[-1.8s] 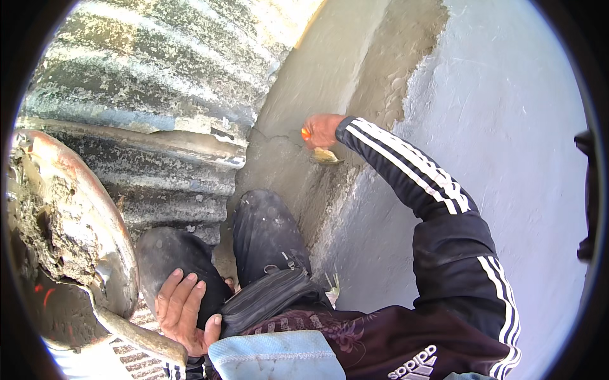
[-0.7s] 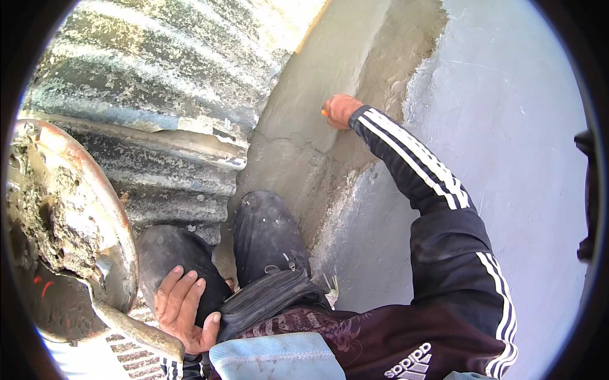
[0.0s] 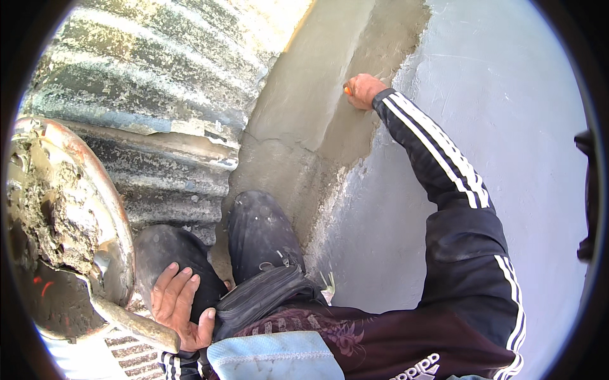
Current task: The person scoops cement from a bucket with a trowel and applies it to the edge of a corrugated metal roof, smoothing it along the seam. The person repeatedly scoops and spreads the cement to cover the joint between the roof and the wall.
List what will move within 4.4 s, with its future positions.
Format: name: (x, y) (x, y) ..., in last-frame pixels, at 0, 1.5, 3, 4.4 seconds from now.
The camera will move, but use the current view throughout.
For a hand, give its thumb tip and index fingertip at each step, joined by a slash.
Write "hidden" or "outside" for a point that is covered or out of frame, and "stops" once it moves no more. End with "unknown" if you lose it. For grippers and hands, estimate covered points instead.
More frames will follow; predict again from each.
paintbrush with orange-yellow handle: (350, 92) (469, 107) (218, 340) outside
left hand: (208, 309)/(194, 279) (216, 333)/(219, 320) (216, 343)/(219, 344) outside
right hand: (353, 96)/(352, 94) (475, 58)/(476, 81) (263, 373)/(222, 355) outside/(218, 378)

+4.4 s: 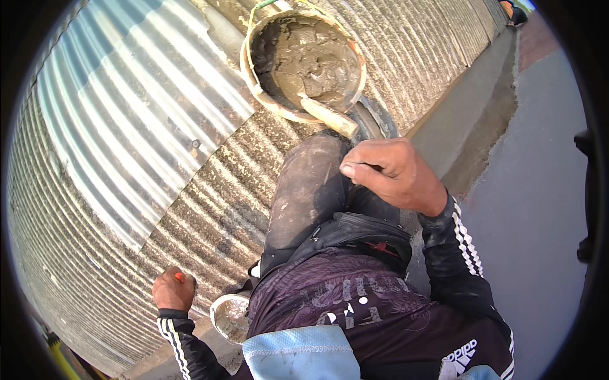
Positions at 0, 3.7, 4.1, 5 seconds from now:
paintbrush with orange-yellow handle: (179, 278) (471, 155) (484, 133) (482, 144)
right hand: (353, 169)/(353, 170) (467, 152)/(471, 153) (484, 133)/(482, 130) (482, 144)/(482, 144)

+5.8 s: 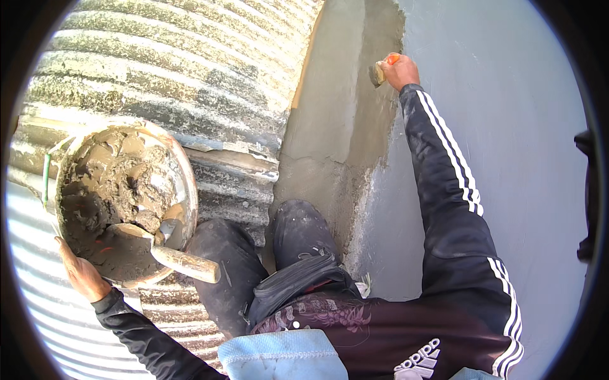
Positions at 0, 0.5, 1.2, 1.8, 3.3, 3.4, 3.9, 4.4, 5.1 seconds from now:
paintbrush with orange-yellow handle: (383, 69) (373, 101) outside hidden hidden hidden hidden hidden hidden
left hand: (73, 259)/(57, 235) (74, 248)/(69, 229) outside (273, 364)/(269, 361) (185, 311)/(152, 293) (187, 310)/(152, 291) (181, 304)/(151, 283) (172, 300)/(152, 289) (186, 310)/(151, 286)
right hand: (382, 66)/(385, 64) (410, 93)/(396, 89) outside (354, 122)/(362, 110) (316, 219)/(316, 207) (313, 218)/(312, 206) (306, 218)/(307, 205) (316, 234)/(312, 213) (283, 279)/(282, 274)

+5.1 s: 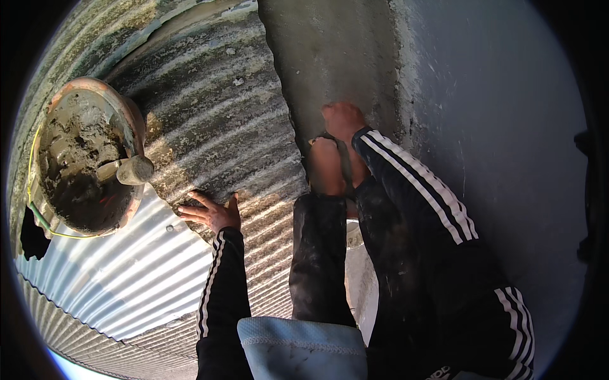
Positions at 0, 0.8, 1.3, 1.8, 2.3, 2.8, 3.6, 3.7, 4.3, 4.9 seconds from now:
metal trowel with wooden handle: (120, 168) (120, 168) (120, 168) (120, 168) (121, 170) (99, 153) (122, 105) (124, 105) (179, 103) (345, 32)
left hand: (235, 195)/(190, 191) (234, 195)/(189, 192) (233, 196)/(189, 191) (237, 196)/(190, 191) (90, 240)/(88, 235) (69, 223)/(79, 197) (103, 215)/(95, 214) (120, 219)/(114, 213) (135, 217)/(106, 225) (139, 216)/(113, 220)
right hand: (333, 119)/(331, 113) (302, 113)/(302, 116) (350, 89)/(354, 72) (354, 146)/(355, 147) (137, 175)/(136, 158) (118, 173)/(105, 153) (127, 149)/(131, 126) (132, 141)/(131, 123) (201, 116)/(195, 76) (356, 46)/(372, 43)

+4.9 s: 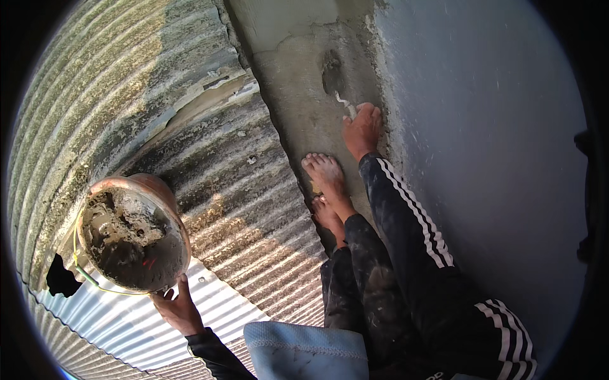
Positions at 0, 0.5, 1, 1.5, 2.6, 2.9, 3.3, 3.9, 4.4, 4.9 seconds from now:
metal trowel with wooden handle: (339, 97) (326, 105) (325, 87) (317, 88) (305, 112) (229, 199) (155, 213) (152, 230) (316, 94) (318, 78)
left hand: (181, 276)/(156, 278) (180, 276)/(159, 278) (180, 277)/(157, 277) (179, 278)/(157, 278) (184, 274)/(159, 279) (190, 270)/(156, 281) (195, 267)/(153, 286) (190, 268)/(151, 287) (183, 273)/(154, 278) (181, 276)/(158, 277)
right hand: (349, 113)/(363, 107) (327, 128)/(338, 126) (324, 109)/(331, 116) (317, 108)/(329, 107) (314, 130)/(325, 123) (238, 224)/(236, 194) (141, 247)/(154, 256) (144, 256)/(153, 271) (326, 111)/(338, 108) (328, 98)/(334, 94)

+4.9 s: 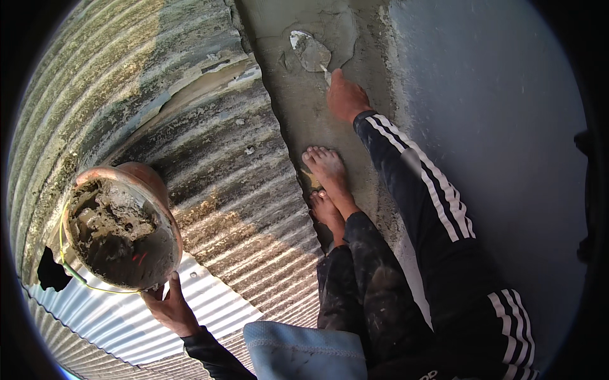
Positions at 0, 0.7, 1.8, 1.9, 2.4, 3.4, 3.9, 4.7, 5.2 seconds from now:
metal trowel with wooden handle: (323, 68) (310, 70) (335, 47) (321, 51) (297, 67) (303, 84) (316, 142) (137, 257) (174, 268)
left hand: (172, 273)/(148, 273) (171, 274)/(146, 275) (171, 275)/(146, 276) (171, 275)/(146, 276) (171, 275)/(147, 276) (171, 274)/(138, 283) (179, 269)/(144, 280) (179, 262)/(140, 282) (181, 262)/(137, 281)
right hand: (333, 90)/(339, 85) (315, 86)/(326, 79) (324, 68)/(335, 69) (323, 71)/(335, 69) (307, 84)/(318, 79) (306, 100)/(319, 97) (326, 164)/(335, 151) (145, 266)/(159, 255) (188, 264)/(192, 266)

